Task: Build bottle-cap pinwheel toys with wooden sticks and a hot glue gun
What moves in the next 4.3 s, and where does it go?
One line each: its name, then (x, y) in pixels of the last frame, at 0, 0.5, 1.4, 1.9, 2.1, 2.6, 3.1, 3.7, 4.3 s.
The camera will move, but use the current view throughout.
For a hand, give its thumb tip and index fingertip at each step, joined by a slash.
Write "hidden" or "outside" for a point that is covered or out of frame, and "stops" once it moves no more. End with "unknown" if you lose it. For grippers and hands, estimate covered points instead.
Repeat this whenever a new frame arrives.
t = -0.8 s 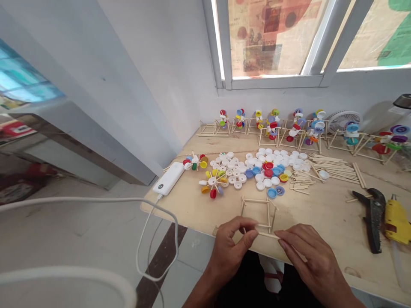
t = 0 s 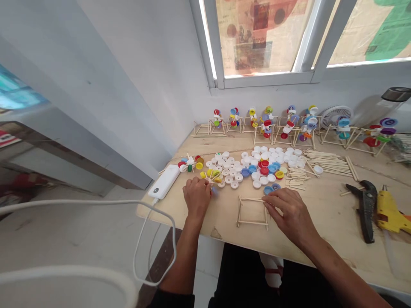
bottle-cap wheel with yellow, red and lavender caps: (211, 180) (212, 191) (233, 203) (240, 206) (242, 207) (252, 212) (265, 206) (256, 203) (256, 203)
wooden axle stick: (256, 200) (258, 200) (252, 203) (256, 207) (258, 208) (260, 210) (257, 202) (252, 202) (252, 203)
left hand: (208, 184)/(208, 185) (210, 198)/(206, 195) (229, 204)/(223, 203) (237, 206)/(231, 200) (239, 207)/(233, 200) (248, 213)/(240, 203) (235, 206)/(231, 200) (240, 206)/(240, 200) (240, 205)/(239, 201)
right hand: (268, 202)/(262, 202) (269, 201)/(265, 203) (265, 205)/(259, 208) (273, 207)/(265, 211) (273, 209)/(267, 213) (272, 211)/(266, 214) (272, 203)/(268, 206) (262, 200)/(259, 203) (260, 200)/(258, 204)

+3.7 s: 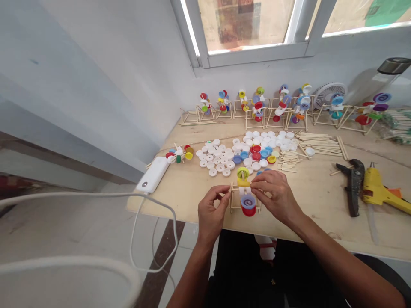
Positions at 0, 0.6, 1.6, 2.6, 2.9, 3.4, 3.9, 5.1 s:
bottle-cap wheel with yellow, red and lavender caps: (246, 191) (245, 191) (247, 192) (246, 192) (245, 192) (245, 194) (242, 197) (224, 117)
wooden axle stick: (243, 189) (244, 190) (246, 190) (248, 190) (248, 190) (248, 191) (245, 195) (226, 117)
wooden stick stand: (245, 200) (245, 200) (245, 200) (245, 200) (247, 200) (246, 201) (244, 202) (229, 128)
left hand: (231, 194)/(230, 188) (231, 193)/(230, 189) (232, 193)/(231, 190) (233, 194)/(234, 188) (234, 195)/(232, 187) (234, 203)/(235, 204) (230, 206)/(233, 210) (217, 132)/(219, 138)
right hand: (252, 187)/(250, 190) (251, 187)/(250, 191) (261, 191)/(257, 185) (267, 193)/(264, 191) (267, 194)/(264, 190) (267, 208)/(263, 202) (261, 210)/(257, 211) (244, 133)/(240, 136)

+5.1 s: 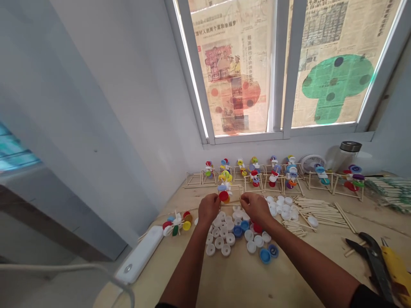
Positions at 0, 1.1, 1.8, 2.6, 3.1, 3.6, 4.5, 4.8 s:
bottle-cap wheel with yellow, red and lavender caps: (225, 186) (228, 177) (233, 177) stops
wooden axle stick: (227, 186) (229, 177) (234, 176) stops
wooden stick stand: (230, 195) (230, 185) (235, 185) stops
bottle-cap wheel with green cap and axle: (177, 223) (177, 223) (177, 223) (177, 223) (177, 223) (179, 226) (271, 293) (280, 298)
left hand: (219, 199)/(221, 205) (225, 190)/(222, 188) (229, 187)/(225, 185) (199, 198)/(201, 197) (179, 210)/(175, 208) (180, 212)/(177, 213) (261, 274)/(255, 259) (278, 297)/(265, 271)
right hand: (243, 201)/(241, 203) (241, 194)/(239, 190) (247, 204)/(242, 198) (259, 247)/(253, 243) outside unknown

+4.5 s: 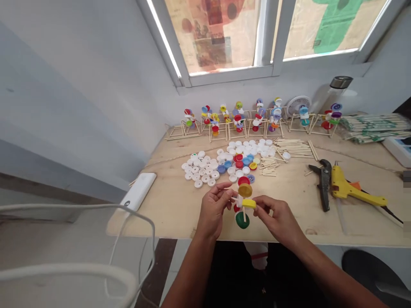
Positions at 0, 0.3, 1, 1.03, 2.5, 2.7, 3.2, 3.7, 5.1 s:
bottle-cap wheel with green cap and axle: (243, 202) (249, 204) (246, 206) (246, 206) (253, 201) (255, 201) (254, 201) (256, 204) (268, 214)
left hand: (235, 191)/(231, 184) (246, 203)/(239, 191) (245, 205)/(241, 195) (244, 204)/(241, 195) (244, 202)/(245, 199) (245, 202)/(246, 199) (245, 203)/(245, 200) (246, 207)/(246, 204) (257, 210)/(257, 206)
right hand: (253, 206)/(248, 208) (261, 207)/(255, 209) (261, 209)/(253, 206) (261, 209)/(252, 205) (271, 199)/(262, 197) (271, 198)/(263, 196) (271, 197)/(264, 196) (273, 202)/(267, 201) (281, 215)/(274, 216)

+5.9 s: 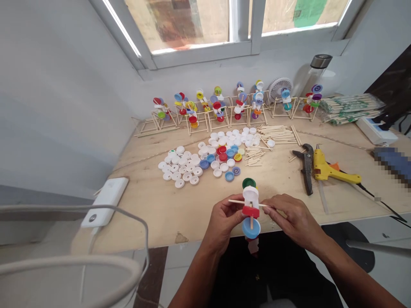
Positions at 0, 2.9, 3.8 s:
bottle-cap wheel with green cap and axle: (250, 205) (234, 195) (195, 189)
left hand: (250, 213)/(248, 199) (222, 197)/(222, 195) (172, 190)/(180, 185)
right hand: (265, 209)/(258, 211) (250, 196)/(245, 197) (207, 186)/(208, 191)

